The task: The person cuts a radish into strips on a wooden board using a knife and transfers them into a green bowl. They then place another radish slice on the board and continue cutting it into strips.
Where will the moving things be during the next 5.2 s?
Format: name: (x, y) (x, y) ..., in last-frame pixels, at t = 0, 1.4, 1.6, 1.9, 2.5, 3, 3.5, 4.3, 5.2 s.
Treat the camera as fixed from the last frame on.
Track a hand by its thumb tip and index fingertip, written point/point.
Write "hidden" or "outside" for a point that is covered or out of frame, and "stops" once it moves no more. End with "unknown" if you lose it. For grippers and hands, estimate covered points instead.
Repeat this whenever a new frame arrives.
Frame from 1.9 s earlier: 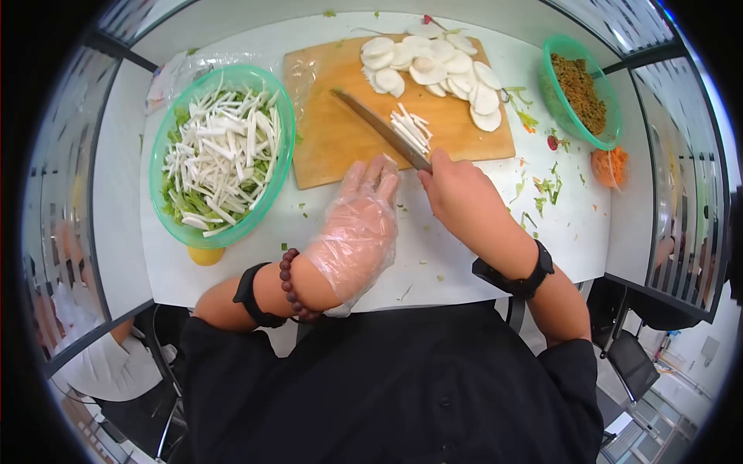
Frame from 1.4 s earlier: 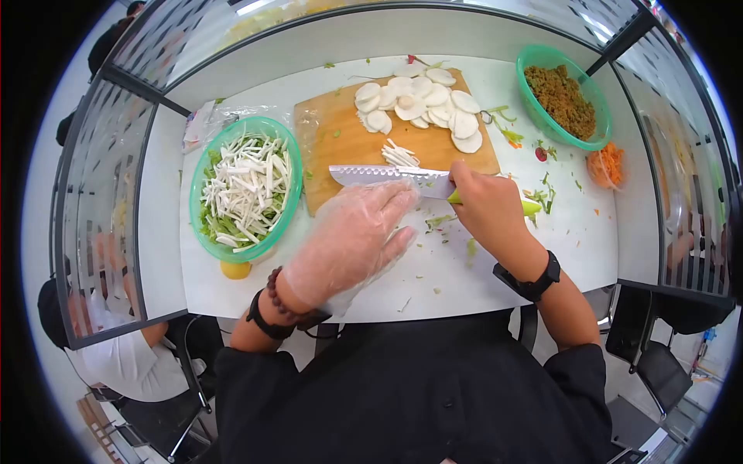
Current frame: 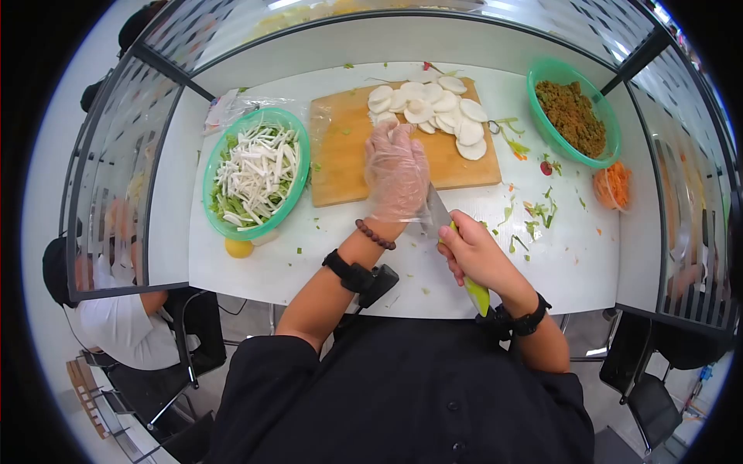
kitchen knife with green handle: (440, 216) (537, 187) (535, 187) (536, 187) (495, 181) (455, 196) (447, 202) (439, 191) (434, 185)
white radish slice: hidden hidden hidden hidden (415, 158) (408, 173) stops
left hand: (417, 143)/(406, 126) (475, 141)/(465, 130) (479, 126)/(470, 117) (473, 91)/(466, 88) (415, 172)/(417, 137) (403, 216)/(412, 182) (409, 220)/(417, 183) (414, 216)/(416, 178) (413, 213)/(413, 177)
right hand: (439, 230)/(448, 241) (536, 210)/(533, 214) (533, 211)/(530, 214) (533, 211)/(530, 213) (498, 228)/(504, 211) (480, 231)/(495, 239) (481, 237)/(492, 237) (476, 224)/(484, 223) (468, 214)/(481, 218)

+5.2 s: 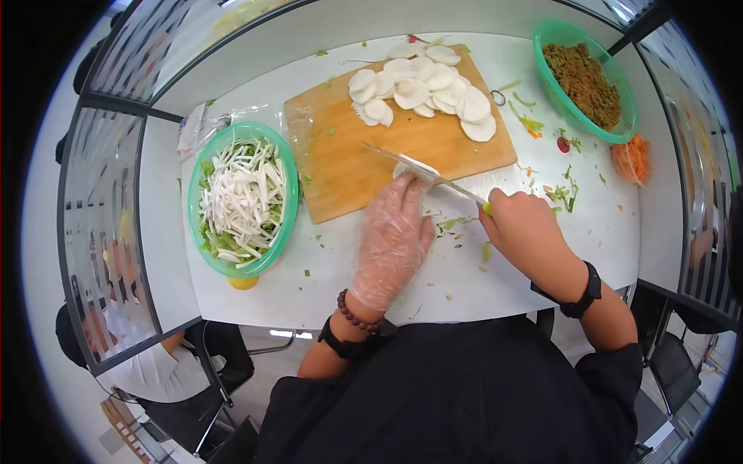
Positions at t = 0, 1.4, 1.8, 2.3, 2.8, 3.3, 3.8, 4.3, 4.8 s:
kitchen knife with green handle: (445, 182) (441, 166) (443, 183) (433, 177) (423, 162) (415, 157) (417, 179) stops
left hand: (426, 220)/(420, 180) (418, 222)/(416, 186) (418, 224)/(415, 188) (416, 225)/(410, 190) (415, 223)/(408, 190) (415, 228)/(410, 191) stops
right hand: (487, 212)/(501, 215) (475, 199)/(496, 206) (481, 216)/(502, 222) (468, 207)/(492, 216) (460, 196)/(484, 203) (455, 191)/(480, 201) (451, 207)/(478, 216) stops

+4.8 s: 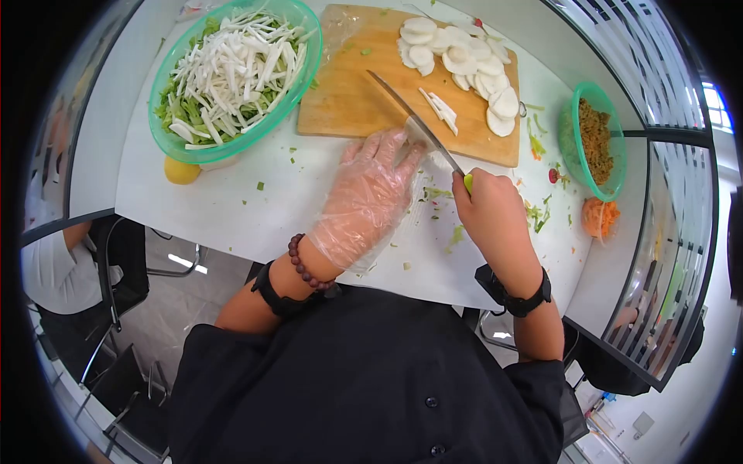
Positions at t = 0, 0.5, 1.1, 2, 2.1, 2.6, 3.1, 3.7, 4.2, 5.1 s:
kitchen knife with green handle: (432, 137) (438, 123) (428, 131) (446, 113) (443, 115) (439, 143) (436, 121) (428, 139) (425, 129) (445, 129)
right hand: (456, 179)/(474, 199) (456, 163)/(474, 183) (451, 168)/(469, 187) (461, 155)/(480, 174) (463, 157)/(482, 179) (455, 187)/(468, 207) (446, 169)/(455, 190) (440, 192)/(452, 208) (437, 176)/(449, 194) (453, 167)/(468, 192)

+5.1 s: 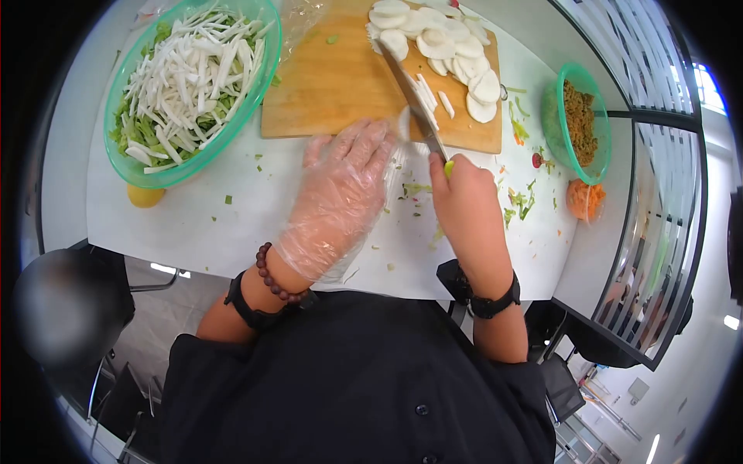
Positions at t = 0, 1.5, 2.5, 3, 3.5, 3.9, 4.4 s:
kitchen knife with green handle: (423, 119) (437, 142) (451, 156) (444, 175) (474, 157) (453, 171) (439, 173)
white radish slice: (403, 123) (420, 111) (425, 110) (422, 111) (412, 108) (424, 114) (414, 117)
bunch of white radish strips: (427, 97) (427, 97) (427, 97) (427, 97) (445, 95) (455, 99) (455, 99)
left hand: (372, 183)/(389, 137) (391, 167)/(417, 122) (405, 151)/(423, 117) (401, 166)/(420, 123) (408, 136)/(422, 119) (401, 140)/(418, 118) (388, 162)/(410, 128)
right hand: (433, 161)/(451, 186) (439, 190)/(449, 197) (453, 207)/(462, 211) (449, 228)/(461, 229) (473, 212)/(483, 218) (464, 217)/(475, 219) (448, 219)/(461, 220)

